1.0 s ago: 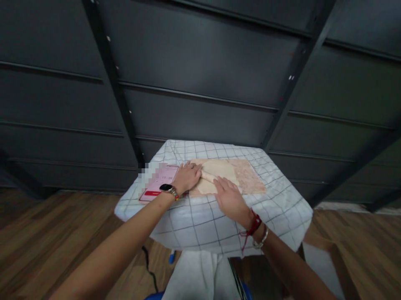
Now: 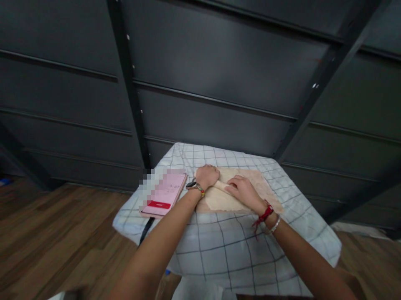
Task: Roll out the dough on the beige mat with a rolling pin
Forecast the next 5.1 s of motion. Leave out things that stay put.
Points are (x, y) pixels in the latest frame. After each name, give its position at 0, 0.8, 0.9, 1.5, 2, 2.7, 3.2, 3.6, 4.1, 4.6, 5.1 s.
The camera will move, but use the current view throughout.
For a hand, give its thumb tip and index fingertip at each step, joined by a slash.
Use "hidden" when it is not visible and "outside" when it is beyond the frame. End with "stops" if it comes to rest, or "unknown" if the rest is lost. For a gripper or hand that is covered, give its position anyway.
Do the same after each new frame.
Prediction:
right hand: (226, 188)/(227, 190) (232, 178)/(232, 184) (233, 178)/(232, 182) (235, 176)/(234, 177) (232, 181)/(236, 181) (236, 181)/(234, 185) (234, 181)/(229, 183) (231, 189)/(229, 189) (228, 186)/(228, 190) (229, 182)/(229, 187) (234, 176)/(234, 171)

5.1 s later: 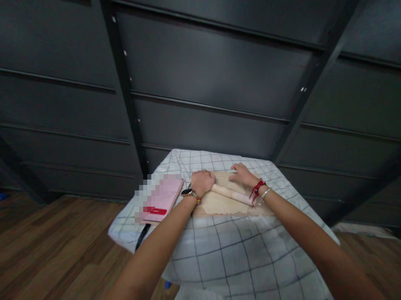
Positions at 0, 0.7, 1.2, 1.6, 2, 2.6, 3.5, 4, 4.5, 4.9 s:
wooden rolling pin: (226, 193) (228, 193) (227, 193) (227, 191) (226, 187) (228, 183) (229, 179) (229, 182) (226, 188) (227, 185)
left hand: (211, 175)/(209, 179) (212, 174)/(209, 179) (212, 174)/(209, 179) (212, 173)/(209, 178) (215, 168)/(213, 170) (219, 168)/(217, 164) (221, 171)/(218, 167) unknown
right hand: (231, 179)/(231, 174) (232, 179)/(233, 175) (231, 182)/(232, 184) (236, 177)/(232, 181) (230, 187)/(231, 178) (233, 178)/(231, 174) stops

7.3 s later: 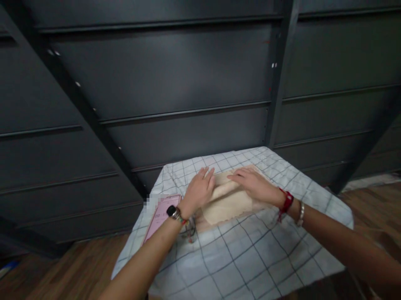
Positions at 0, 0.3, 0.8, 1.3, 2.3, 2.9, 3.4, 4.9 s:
wooden rolling pin: (224, 189) (227, 184) (226, 188) (227, 192) (227, 186) (227, 188) (224, 195) (228, 201)
left hand: (214, 181)/(213, 173) (214, 172)/(214, 169) (216, 182)/(216, 174) (217, 186)/(217, 175) (215, 185)/(215, 177) (216, 183)/(217, 174) (215, 189)/(217, 177) (218, 202)/(222, 188)
right hand: (241, 185)/(228, 183) (230, 177)/(227, 176) (235, 182)/(229, 180) (236, 186)/(237, 186) (243, 189)/(234, 184) (236, 186)/(230, 180) (237, 195)/(230, 188) (239, 213)/(233, 199)

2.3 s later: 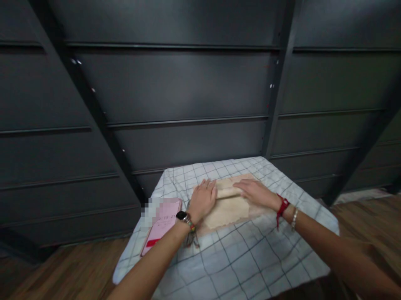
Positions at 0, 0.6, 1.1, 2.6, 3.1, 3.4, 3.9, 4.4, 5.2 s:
wooden rolling pin: (226, 193) (226, 194) (224, 201) (227, 207) (230, 194) (228, 192) (227, 214) (225, 195) (228, 205)
left hand: (215, 191)/(215, 183) (216, 189)/(217, 181) (215, 195)/(217, 184) (218, 207)/(221, 194) (221, 186)/(221, 180) (223, 186)/(222, 180) (215, 223)/(219, 207) (218, 185)/(220, 181) (221, 204)/(226, 194)
right hand: (241, 196)/(233, 191) (235, 193)/(229, 187) (236, 201)/(229, 194) (237, 218)/(232, 205) (233, 179)/(233, 177) unknown

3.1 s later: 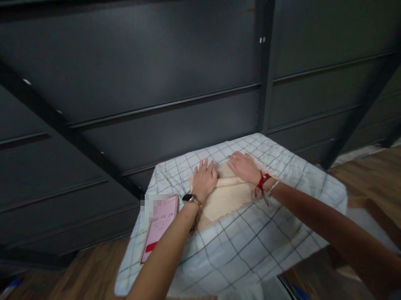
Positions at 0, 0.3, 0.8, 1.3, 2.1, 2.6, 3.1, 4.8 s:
wooden rolling pin: (228, 181) (226, 178) (227, 203) (223, 183) (227, 193) (225, 191) (225, 181) (225, 188)
left hand: (217, 174)/(216, 167) (220, 173)/(217, 167) (215, 215)/(218, 197) (214, 172)/(215, 168) (220, 193)/(223, 181) (220, 198)/(217, 183) unknown

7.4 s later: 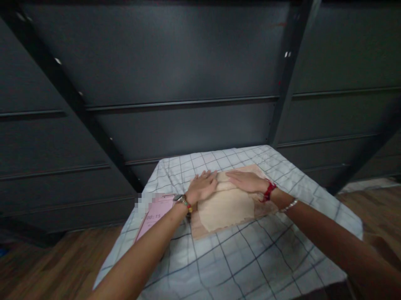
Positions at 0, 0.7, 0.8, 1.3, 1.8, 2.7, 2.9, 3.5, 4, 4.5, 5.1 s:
wooden rolling pin: (225, 186) (226, 187) (225, 188) (226, 188) (227, 191) (228, 190) (228, 191) (228, 190) (228, 195) (228, 194) (226, 186)
left hand: (220, 182)/(218, 176) (215, 182)/(217, 183) (216, 182)/(217, 184) (215, 185)/(217, 181) (217, 190)/(217, 182) (217, 191)/(217, 182) (218, 191)/(217, 182) (218, 191)/(217, 182) (220, 201)/(219, 187) (220, 201)/(219, 188) (219, 182)/(217, 183)
right hand: (229, 185)/(225, 180) (232, 192)/(228, 186) (230, 189)/(229, 186) (229, 178)/(231, 184) (229, 186)/(232, 189) (231, 178)/(232, 181) (232, 186)/(233, 189) (231, 183)/(234, 187) (222, 180)/(221, 176) (233, 183)/(231, 185) (234, 191)/(229, 180)

